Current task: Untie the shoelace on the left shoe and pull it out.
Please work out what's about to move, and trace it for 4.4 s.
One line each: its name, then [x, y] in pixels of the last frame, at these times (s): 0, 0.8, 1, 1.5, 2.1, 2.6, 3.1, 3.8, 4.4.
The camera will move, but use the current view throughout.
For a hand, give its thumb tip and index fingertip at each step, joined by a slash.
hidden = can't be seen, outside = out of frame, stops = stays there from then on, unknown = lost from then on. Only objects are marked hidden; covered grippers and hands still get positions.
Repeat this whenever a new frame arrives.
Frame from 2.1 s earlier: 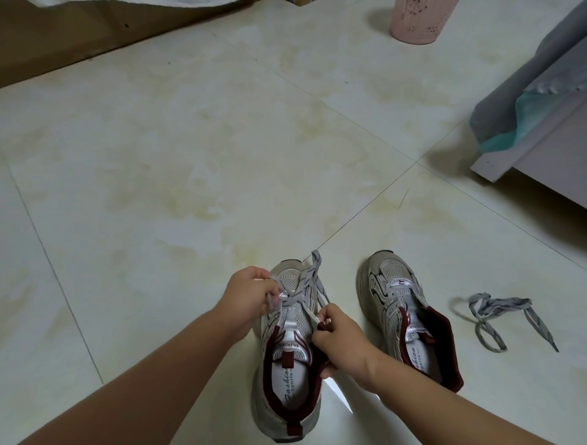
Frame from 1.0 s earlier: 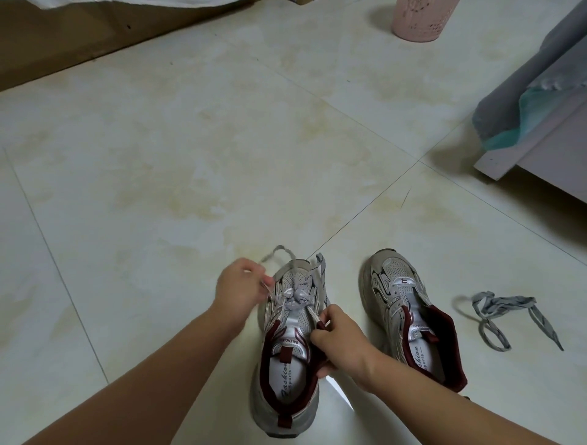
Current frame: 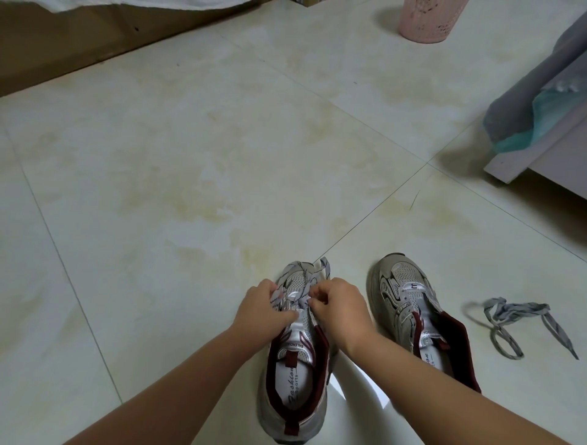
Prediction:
grey flat shoelace: [303, 286] [310, 292] [321, 290] [325, 267] [300, 256] [334, 238] [306, 269] [328, 252] [306, 270]
left hand: [297, 313]/[282, 294] [287, 312]/[284, 296] [283, 311]/[284, 300] [322, 281]/[323, 295] [286, 257]/[295, 269] [286, 287]/[280, 294] [285, 287]/[282, 288] [277, 286]/[276, 296] [289, 273]/[294, 284]
right hand: [311, 294]/[307, 292] [313, 289]/[317, 301] [336, 255]/[330, 268] [339, 238]/[339, 247] [310, 287]/[319, 301] [375, 234]/[373, 252] [311, 291]/[320, 301] [365, 259]/[362, 259] [296, 308]/[310, 305]

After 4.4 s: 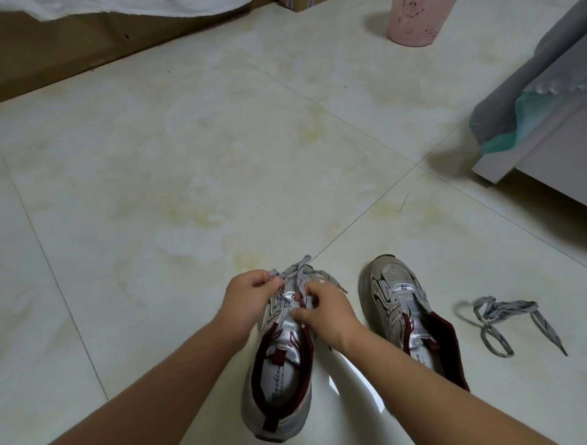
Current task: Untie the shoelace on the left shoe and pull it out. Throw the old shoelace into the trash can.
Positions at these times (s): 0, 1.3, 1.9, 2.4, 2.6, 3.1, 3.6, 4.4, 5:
grey flat shoelace: [296, 273] [281, 260] [276, 253] [334, 247] [360, 248] [375, 266] [399, 263] [335, 203] hidden
grey flat shoelace: [504, 314] [504, 314] [504, 314] [504, 314] [504, 314] [501, 311] [439, 251] [351, 228] hidden
left hand: [279, 277]/[284, 288] [261, 243]/[266, 249] [265, 243]/[269, 250] [366, 269]/[350, 254] [374, 262]/[374, 244] [377, 246]/[382, 246] [409, 235]/[416, 229] [355, 196]/[367, 202] unknown
right hand: [287, 312]/[301, 309] [290, 313]/[295, 305] [289, 312]/[295, 304] [352, 271]/[330, 264] [391, 287]/[355, 265] [477, 325]/[482, 303] [442, 265]/[454, 252] [339, 206]/[358, 161] unknown

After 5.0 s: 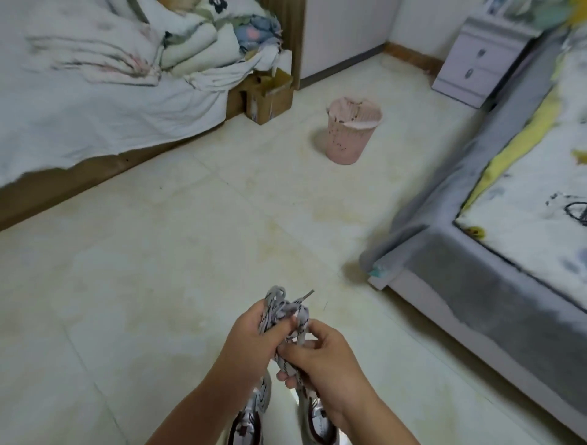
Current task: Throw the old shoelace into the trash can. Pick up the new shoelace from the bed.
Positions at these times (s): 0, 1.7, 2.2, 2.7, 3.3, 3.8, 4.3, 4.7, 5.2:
grey flat shoelace: [277, 312] [206, 161] [220, 109] [256, 103] [326, 114] [353, 121] [344, 125] [344, 125] hidden
grey flat shoelace: [293, 330] [165, 115] [197, 70] [243, 72] [324, 97] [353, 112] [343, 124] [343, 124] hidden
left hand: [295, 317]/[303, 312] outside outside outside outside outside [330, 4]/[331, 4] [358, 2]/outside [429, 16]/[433, 3]

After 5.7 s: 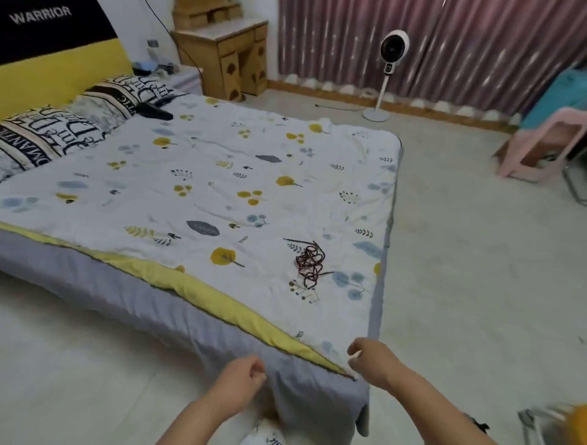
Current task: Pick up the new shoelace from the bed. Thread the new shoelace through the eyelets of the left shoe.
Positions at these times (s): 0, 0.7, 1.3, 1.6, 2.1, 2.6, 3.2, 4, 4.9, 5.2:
dark red patterned shoelace: [310, 261] [307, 256] [318, 267] [379, 243] [550, 272] outside outside outside outside outside
dark red patterned shoelace: [311, 264] [308, 258] [320, 269] [383, 245] [573, 315] outside outside outside outside outside
left hand: [262, 373]/[264, 375] [267, 271]/[271, 273] [302, 259]/[309, 245] [382, 237]/[383, 237] [555, 257]/[574, 249] outside outside outside outside outside
right hand: [351, 357]/[347, 348] [315, 266]/[313, 247] [328, 270]/[323, 262] [390, 241]/[387, 230] outside outside outside outside outside outside

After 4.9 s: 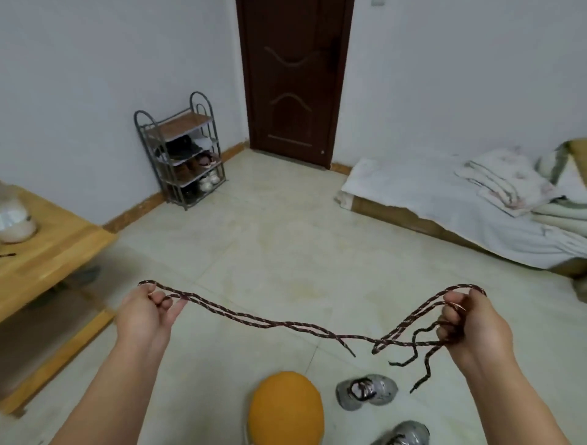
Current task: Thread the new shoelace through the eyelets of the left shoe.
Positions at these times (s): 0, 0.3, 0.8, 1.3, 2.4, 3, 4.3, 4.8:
dark red patterned shoelace: [248, 318] [300, 293] [455, 295] [496, 295] [431, 351] [409, 394] [450, 417] [432, 392]
dark red patterned shoelace: [424, 326] [474, 307] [525, 292] [582, 292] [460, 375] [428, 412] [426, 434] [426, 434]
left hand: [151, 290]/[151, 291] [236, 245]/[238, 243] [464, 273]/[475, 281] [513, 274]/[519, 282] [436, 348]/[442, 350] [427, 387]/[431, 392] [466, 421]/[472, 421] [443, 363]/[450, 370]
right hand: [465, 294]/[449, 300] [486, 299]/[473, 299] [514, 287]/[501, 289] [557, 293]/[549, 291] [461, 403]/[456, 393] [433, 429]/[429, 430] outside [429, 423]/[423, 420]

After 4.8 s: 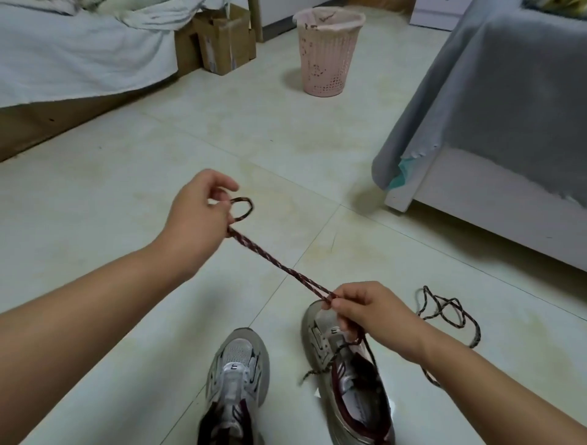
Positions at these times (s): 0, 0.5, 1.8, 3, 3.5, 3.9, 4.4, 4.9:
dark red patterned shoelace: [275, 261] [224, 283] [193, 320] [195, 317] [196, 316] [191, 313] [203, 310] [203, 311]
left hand: [219, 199]/[238, 186] [122, 283]/[121, 284] [245, 350]/[234, 353] [243, 373]/[247, 366] [243, 374]/[243, 379] [217, 356]/[218, 360] [180, 273]/[181, 275] [226, 322]/[232, 325]
right hand: [331, 301]/[323, 313] [334, 272]/[333, 282] [260, 358]/[263, 356] [254, 371]/[249, 378] [243, 376]/[256, 368] [240, 385]/[249, 370] [226, 372]/[231, 331] [211, 345]/[203, 360]

